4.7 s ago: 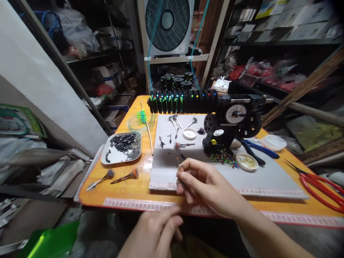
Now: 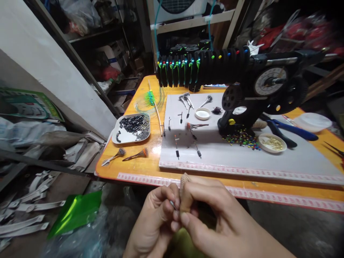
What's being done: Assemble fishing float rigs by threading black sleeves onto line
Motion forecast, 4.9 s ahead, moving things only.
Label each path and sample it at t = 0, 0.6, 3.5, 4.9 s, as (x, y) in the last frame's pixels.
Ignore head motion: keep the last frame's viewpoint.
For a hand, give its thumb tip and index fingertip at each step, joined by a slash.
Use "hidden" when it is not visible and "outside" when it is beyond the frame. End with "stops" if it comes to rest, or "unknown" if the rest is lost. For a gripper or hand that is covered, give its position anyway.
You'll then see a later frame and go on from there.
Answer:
fishing line rig with black sleeve and beads: (177, 153) (177, 153) (181, 147) (175, 150)
tiny brass swivel: hidden hidden (238, 189) (197, 216)
left hand: (170, 201)/(172, 207) (182, 211)/(176, 210) unknown
right hand: (189, 219)/(195, 232) (181, 208)/(187, 219) (239, 179)/(229, 185) (206, 218)/(199, 216)

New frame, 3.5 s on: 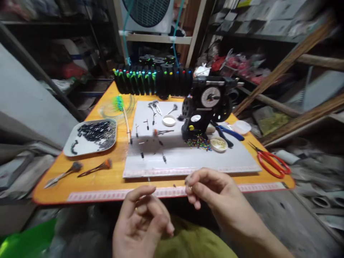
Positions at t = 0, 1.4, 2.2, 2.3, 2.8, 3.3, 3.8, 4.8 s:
fishing line rig with black sleeve and beads: (142, 156) (132, 160) (133, 157) (135, 158) (144, 161) (139, 165) (136, 166) (139, 165)
tiny brass swivel: (190, 189) (149, 227) hidden hidden hidden (148, 207) stops
right hand: (189, 180)/(185, 187) (161, 226)/(149, 227) (156, 217)/(154, 235) (159, 216)/(157, 231) (158, 199)/(157, 197) (156, 199)/(160, 199) (154, 198)/(163, 200) (154, 195)/(164, 199)

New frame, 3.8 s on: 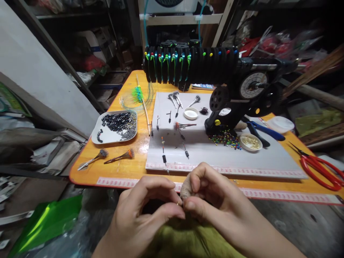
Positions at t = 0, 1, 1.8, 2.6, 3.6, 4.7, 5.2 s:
fishing line rig with black sleeve and beads: (164, 159) (168, 158) (168, 158) (180, 154) (172, 156) (154, 147) (161, 151)
tiny brass swivel: (178, 204) (180, 204) hidden hidden hidden hidden (180, 167)
left hand: (179, 207)/(177, 190) (179, 208)/(176, 193) (182, 208)/(188, 197) (174, 188)/(178, 187) (181, 173)/(199, 169) (161, 164)/(168, 165) (172, 167)/(181, 169)
right hand: (184, 194)/(194, 197) (185, 191)/(196, 197) (186, 192)/(193, 198) (199, 195)/(196, 192) (204, 173)/(209, 173) (200, 169)/(199, 175) (189, 176)/(186, 176)

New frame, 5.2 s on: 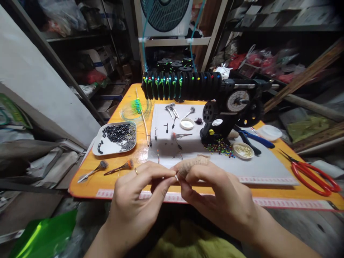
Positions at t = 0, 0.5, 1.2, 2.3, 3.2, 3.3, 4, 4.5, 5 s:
fishing line rig with black sleeve and beads: (159, 162) (158, 163) (151, 166) (154, 169) (159, 167) (160, 167) stops
tiny brass swivel: (176, 177) hidden hidden hidden (165, 183) (166, 184) (167, 190) stops
left hand: (169, 178)/(177, 179) (166, 176)/(170, 180) (161, 182)/(171, 183) (156, 184)/(158, 188) (160, 185)/(164, 187) (160, 184)/(163, 188) (163, 186)/(164, 192) stops
right hand: (185, 186)/(182, 186) (176, 179)/(171, 181) (174, 182)/(174, 187) (176, 182)/(172, 188) (172, 185)/(168, 190) (171, 185)/(167, 190) (170, 188)/(170, 197) stops

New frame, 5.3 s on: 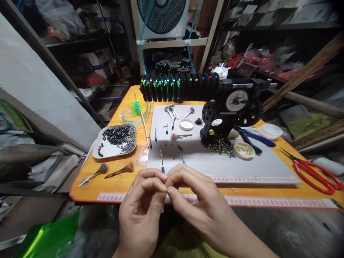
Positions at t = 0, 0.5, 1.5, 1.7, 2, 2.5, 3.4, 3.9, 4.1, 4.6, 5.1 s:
fishing line rig with black sleeve and beads: (163, 170) (159, 172) (161, 163) (166, 163) (158, 162) (165, 160) (163, 162) (168, 161) (170, 162) stops
tiny brass swivel: (169, 191) (170, 187) (171, 181) (170, 181) hidden hidden hidden hidden hidden hidden hidden
left hand: (163, 187)/(167, 194) (160, 185)/(162, 190) (165, 190)/(160, 180) (162, 187)/(166, 185) (154, 178)/(158, 181) (151, 174)/(153, 178) (149, 173)/(152, 178) (148, 171)/(151, 178) (147, 172)/(151, 179) (146, 176)/(151, 179) (146, 176)/(150, 178)
right hand: (168, 188)/(168, 197) (176, 192)/(162, 188) (174, 180)/(174, 186) (172, 181)/(172, 186) (175, 178)/(172, 181) (169, 176)/(167, 181) (174, 180)/(169, 180) (175, 182)/(171, 181) (177, 183)/(172, 181) (178, 186)/(173, 180) (179, 192)/(173, 182)

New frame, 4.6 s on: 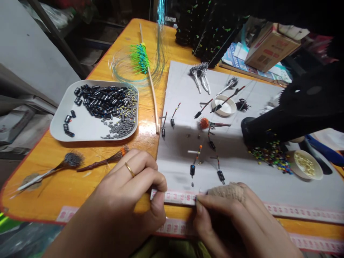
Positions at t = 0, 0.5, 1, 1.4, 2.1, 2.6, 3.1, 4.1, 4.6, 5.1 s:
fishing line rig with black sleeve and beads: (192, 170) (195, 168) (200, 177) (229, 224) hidden (237, 213) (229, 220) (253, 241) (230, 240) (224, 244)
orange-tipped wire bundle: (105, 161) (105, 161) (100, 162) (108, 169) stops
left hand: (151, 186)/(160, 197) (150, 187)/(161, 197) (155, 211)/(169, 238) outside unknown
right hand: (199, 206)/(197, 202) (197, 211)/(196, 201) (223, 223)/(219, 241) unknown

